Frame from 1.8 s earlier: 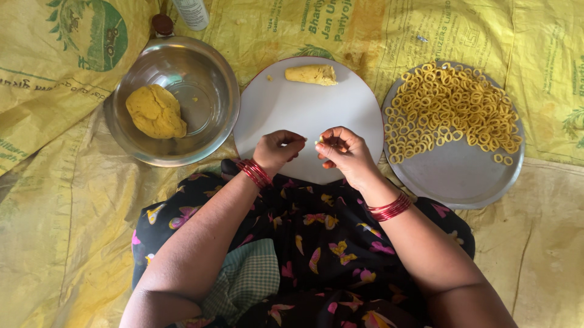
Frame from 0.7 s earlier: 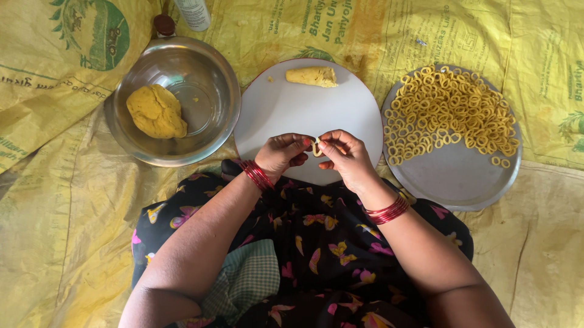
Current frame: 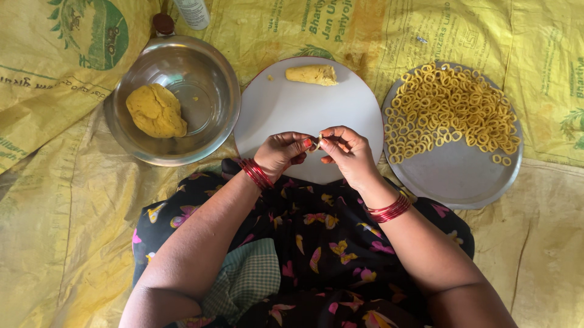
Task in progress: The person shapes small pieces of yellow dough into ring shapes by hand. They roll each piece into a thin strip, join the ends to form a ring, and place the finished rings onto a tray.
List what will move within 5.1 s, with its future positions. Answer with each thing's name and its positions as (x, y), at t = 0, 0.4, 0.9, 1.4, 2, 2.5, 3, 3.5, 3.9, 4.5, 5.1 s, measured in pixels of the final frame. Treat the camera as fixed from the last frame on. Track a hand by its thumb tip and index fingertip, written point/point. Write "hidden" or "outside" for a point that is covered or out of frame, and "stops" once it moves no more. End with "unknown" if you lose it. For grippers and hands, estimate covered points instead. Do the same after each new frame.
small yellow dough ring: (317, 143) (313, 146) (313, 146) (318, 140) (318, 150) (318, 149) (317, 144) (315, 145) (312, 140) (310, 133) (311, 132)
left hand: (306, 143)/(311, 142) (308, 143)/(310, 145) (308, 144)/(311, 144) (305, 142)/(310, 138) (310, 149)/(314, 145) (312, 149)/(314, 144) (311, 144)/(315, 140) (307, 142)/(311, 142) (302, 133)/(309, 137) (296, 123)/(307, 133) (303, 129)/(310, 133)
right hand: (323, 142)/(322, 136) (319, 145)/(316, 138) (322, 146)/(315, 136) (327, 141)/(324, 130) (324, 147)/(315, 143) (324, 146)/(317, 139) (322, 142)/(320, 132) (329, 134)/(323, 125) (325, 142)/(321, 125) (315, 141)/(317, 119) (324, 130)/(322, 117)

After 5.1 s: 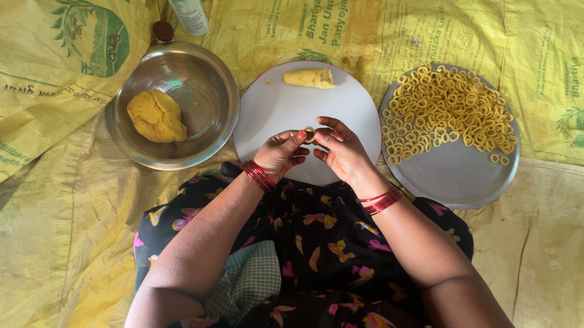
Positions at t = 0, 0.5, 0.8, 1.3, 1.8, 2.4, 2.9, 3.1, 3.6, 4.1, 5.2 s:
small yellow dough ring: (308, 135) (310, 137) (317, 130) (425, 92) (384, 96) (470, 110) hidden hidden hidden hidden (416, 105)
left hand: (301, 132)/(308, 136) (294, 126)/(309, 136) (285, 119)/(306, 128) (262, 107)/(285, 114) (262, 101)/(290, 109) (267, 103)/(293, 110) (273, 59)/(300, 67) (269, 76)/(294, 83) (259, 90)/(291, 91) (296, 156)/(342, 140) (267, 102)/(304, 113)
right hand: (321, 133)/(319, 120) (321, 132)/(319, 118) (327, 128)/(326, 119) (440, 92)/(433, 89) (395, 96)/(396, 92) (470, 110)/(479, 102) (416, 81)/(420, 79) (412, 97)/(414, 94) (413, 95)/(414, 96) (412, 101)/(411, 99) (414, 106)/(412, 101)

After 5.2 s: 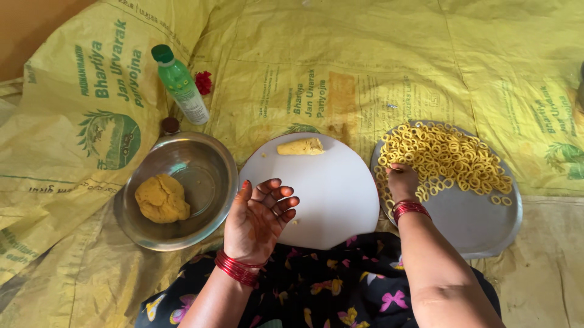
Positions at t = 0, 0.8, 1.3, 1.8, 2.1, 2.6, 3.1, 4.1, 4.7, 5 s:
small yellow dough piece / thin strip: hidden hidden hidden hidden hidden (325, 152) (330, 153) (334, 174) (331, 190) (332, 192)
left hand: (243, 181)/(276, 186) (236, 180)/(269, 182) (229, 171)/(258, 173) (238, 167)/(267, 169) (241, 164)/(268, 168) (242, 165)/(268, 168) (238, 163)/(266, 168) (243, 170)/(269, 174) stops
right hand: (393, 169)/(390, 165) (308, 223)/(301, 210) (319, 180)/(316, 177) (325, 151)/(332, 146) (328, 151)/(328, 148) (323, 156)/(327, 149) (328, 153)/(332, 148) (340, 173)/(337, 169) (335, 191)/(332, 180) (335, 187)/(331, 188)

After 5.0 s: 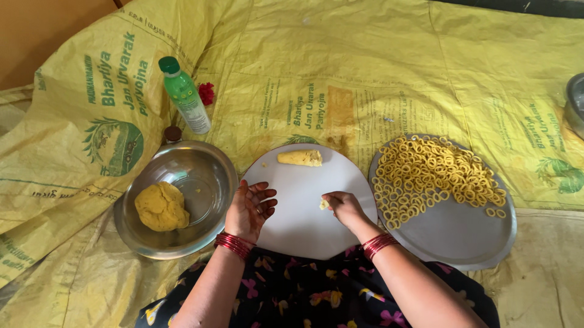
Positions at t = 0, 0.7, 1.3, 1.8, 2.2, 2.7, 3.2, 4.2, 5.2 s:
small yellow dough piece / thin strip: (324, 204) (328, 198) (327, 198) (332, 195) (322, 203) (308, 214) (309, 213) (312, 211) (331, 197)
right hand: (327, 199)/(324, 200) (334, 214)/(336, 186) (311, 208)/(333, 185) (318, 202)/(342, 183) (292, 231)/(314, 207) (284, 241)/(306, 214) (298, 220)/(321, 194) (293, 243)/(317, 216) (322, 207)/(348, 188)

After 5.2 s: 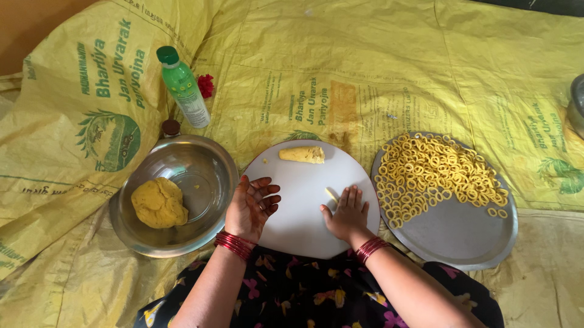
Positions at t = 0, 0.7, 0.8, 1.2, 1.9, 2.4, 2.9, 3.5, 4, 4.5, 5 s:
left hand: (243, 177)/(268, 182) (244, 176)/(270, 182) (244, 176)/(270, 182) (244, 178)/(270, 183) (244, 176)/(269, 183) (244, 177)/(269, 183) (243, 176)/(269, 182) (244, 177)/(269, 182) (244, 177)/(269, 183) (244, 177)/(269, 183) (205, 170)/(232, 171)
right hand: (322, 205)/(348, 186) (322, 207)/(348, 187) (316, 207)/(339, 184) (299, 223)/(318, 195) (333, 203)/(347, 179) (317, 211)/(329, 185) (291, 234)/(300, 201) (329, 214)/(350, 188) (319, 225)/(338, 195) (320, 209)/(337, 183) (327, 206)/(343, 182)

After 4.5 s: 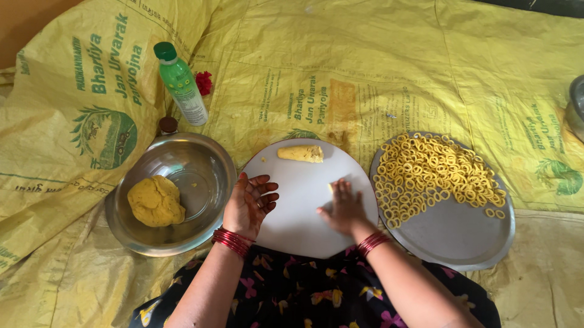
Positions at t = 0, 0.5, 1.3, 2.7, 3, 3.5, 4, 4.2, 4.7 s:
small yellow dough piece / thin strip: (331, 190) (334, 191) (314, 205) (310, 194) (315, 195) (322, 196) (304, 195) (303, 196) (288, 198)
left hand: (242, 174)/(267, 180) (202, 167)/(230, 167) (229, 172)/(254, 176) (240, 174)/(264, 180) (238, 174)/(263, 181) (238, 174)/(263, 181) (273, 194)/(284, 201) (285, 200)/(292, 197) (277, 191)/(284, 188)
right hand: (318, 206)/(336, 180) (325, 203)/(342, 179) (318, 199)/(338, 182) (302, 216)/(314, 186) (287, 231)/(295, 198) (330, 191)/(331, 190) (312, 195)/(310, 196) (312, 196)/(307, 199) (303, 210)/(296, 208)

